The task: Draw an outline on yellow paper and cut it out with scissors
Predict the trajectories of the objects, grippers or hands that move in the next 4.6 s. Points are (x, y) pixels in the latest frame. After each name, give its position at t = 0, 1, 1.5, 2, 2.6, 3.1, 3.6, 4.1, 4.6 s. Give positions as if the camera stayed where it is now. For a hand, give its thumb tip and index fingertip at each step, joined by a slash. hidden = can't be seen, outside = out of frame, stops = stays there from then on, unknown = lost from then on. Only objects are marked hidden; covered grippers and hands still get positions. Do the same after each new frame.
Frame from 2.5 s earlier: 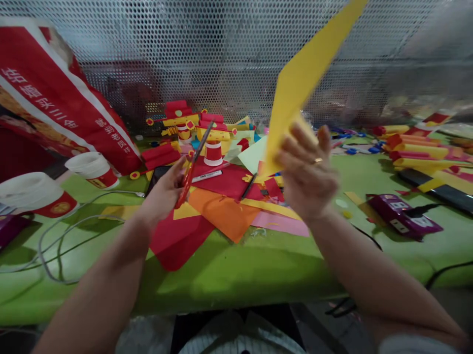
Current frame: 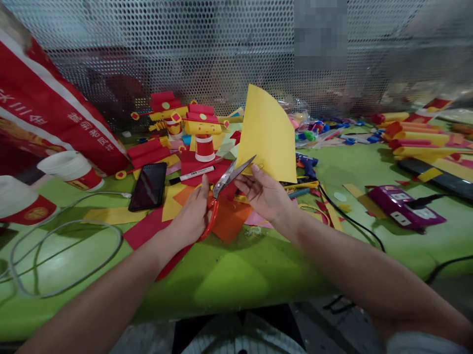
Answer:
red and yellow handled scissors: (220, 187) (218, 188) (217, 188) (217, 190) (217, 188) (214, 187) (212, 187) stops
yellow paper sheet: (266, 138) (260, 144) (253, 157) (253, 153) (257, 148) (257, 148) (263, 147) (256, 151) (250, 156)
left hand: (208, 211)/(209, 177) (205, 208)/(205, 170) (203, 208)/(205, 170) (203, 207)/(206, 171) (201, 205)/(206, 172) (194, 204)/(202, 173) (189, 203)/(202, 171) (189, 204)/(200, 173) (186, 201)/(199, 172)
right hand: (248, 164)/(248, 166) (244, 169)/(244, 168) (242, 173)/(243, 171) stops

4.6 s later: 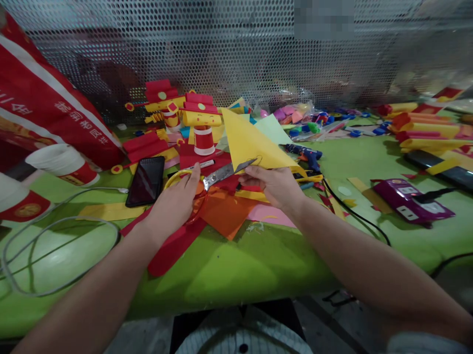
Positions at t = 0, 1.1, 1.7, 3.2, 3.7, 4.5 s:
right hand: (244, 168)/(246, 164) (243, 173)/(245, 165) (243, 178)/(246, 170) (245, 166)/(246, 154) (244, 172)/(247, 162) (241, 169)/(243, 154)

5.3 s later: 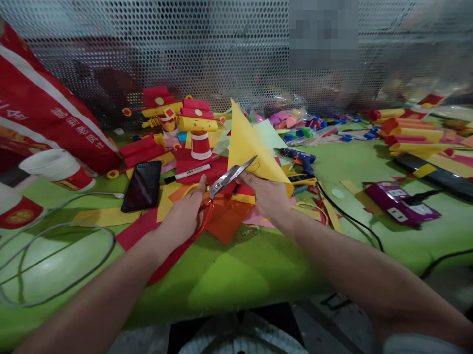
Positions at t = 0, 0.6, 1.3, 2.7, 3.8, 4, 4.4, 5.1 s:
red and yellow handled scissors: (216, 188) (215, 188) (210, 186) (206, 184) stops
yellow paper sheet: (250, 149) (251, 151) (250, 156) (242, 157) (233, 162) (233, 163) (231, 168) (232, 169)
left hand: (199, 207)/(205, 176) (199, 208)/(206, 177) (188, 205)/(199, 173) (179, 201)/(197, 169) (177, 198)/(193, 167) stops
right hand: (240, 173)/(243, 157) (239, 171)/(241, 156) (239, 174)/(242, 157) (239, 175)/(241, 168) (240, 175)/(237, 173) (238, 176)/(237, 175) (239, 178)/(236, 173) (238, 180)/(239, 180)

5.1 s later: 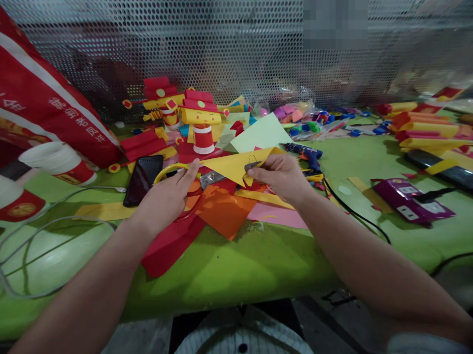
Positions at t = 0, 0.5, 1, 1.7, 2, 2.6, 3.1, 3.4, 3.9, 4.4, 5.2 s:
red and yellow handled scissors: (207, 179) (209, 181) (215, 184) (218, 184) (216, 184) (216, 184) (217, 184) (215, 183) (215, 183) (213, 181) (211, 181)
yellow paper sheet: (236, 163) (238, 156) (255, 147) (258, 144) (258, 148) (258, 146) (257, 146) (246, 141) (246, 141) (244, 142) (243, 154)
left hand: (177, 193)/(197, 161) (181, 196)/(199, 164) (188, 202)/(205, 170) (194, 204)/(207, 174) (195, 204)/(208, 173) (194, 204)/(206, 173) (196, 203)/(208, 174) (194, 201)/(205, 169) (193, 201)/(204, 171) (190, 200)/(202, 169) (183, 197)/(201, 164)
right hand: (243, 175)/(244, 175) (243, 171)/(243, 170) (247, 165)/(247, 165) (250, 165)/(246, 166) (260, 158)/(253, 160) (258, 158)/(253, 158) (258, 158)/(254, 156) (251, 165)/(246, 156) (251, 165)/(244, 153) (250, 167)/(245, 158) (252, 168)/(248, 156)

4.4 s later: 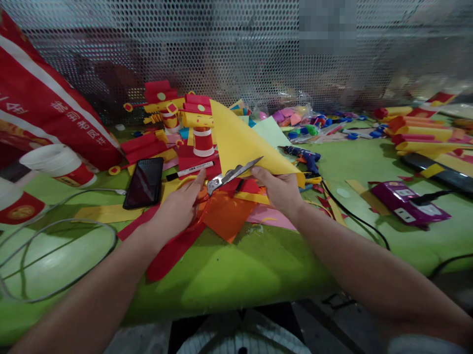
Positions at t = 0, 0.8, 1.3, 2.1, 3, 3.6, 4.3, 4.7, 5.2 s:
yellow paper sheet: (244, 146) (243, 157) (243, 159) (240, 165) (239, 165) (238, 169) (238, 170) stops
left hand: (191, 203)/(203, 171) (183, 200)/(201, 167) (186, 203)/(202, 172) (188, 202)/(203, 173) (189, 204)/(206, 175) (186, 200)/(202, 174) (185, 203)/(207, 178) (184, 201)/(204, 185) (184, 202)/(204, 186)
right hand: (250, 170)/(245, 161) (252, 171)/(248, 159) (242, 177)/(240, 177) (242, 183)/(243, 190) (241, 183)/(240, 189) (243, 186)/(243, 188) (243, 190)/(241, 184) (243, 191)/(244, 192) (244, 191)/(244, 194)

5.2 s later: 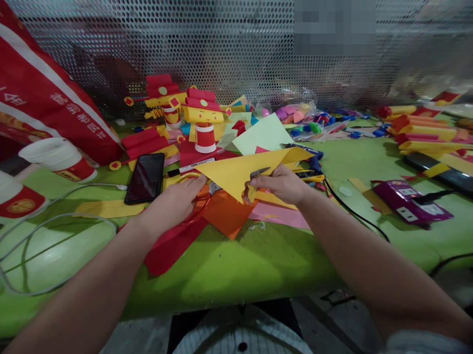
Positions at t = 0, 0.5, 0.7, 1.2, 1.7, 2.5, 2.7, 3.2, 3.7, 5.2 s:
red and yellow handled scissors: (213, 187) (215, 192) (213, 189) (214, 188) (211, 184) (195, 163) (213, 177) (193, 166) (213, 175) (219, 181)
yellow paper sheet: (242, 169) (243, 168) (245, 161) (246, 158) (228, 156) (241, 182) stops
small yellow paper cutout: hidden (251, 191) (255, 180) (257, 177) (255, 165) (239, 201) (230, 200) (223, 190) (262, 153) (255, 167)
left hand: (186, 198)/(206, 182) (205, 201)/(213, 199) (205, 198)/(211, 196) (207, 201)/(210, 197) (203, 198)/(210, 192) (213, 181)/(215, 168) (235, 196)/(228, 177) (219, 181)/(209, 164) (211, 193)/(212, 173) (203, 196)/(210, 171)
right hand: (248, 187)/(247, 190) (243, 185)/(240, 190) (248, 173)/(241, 187) (249, 167)/(243, 186) (250, 169)/(249, 182) (235, 209)/(256, 209) (230, 209)/(250, 208) (229, 185)/(231, 190) (257, 156)/(256, 160) (244, 172)/(242, 173)

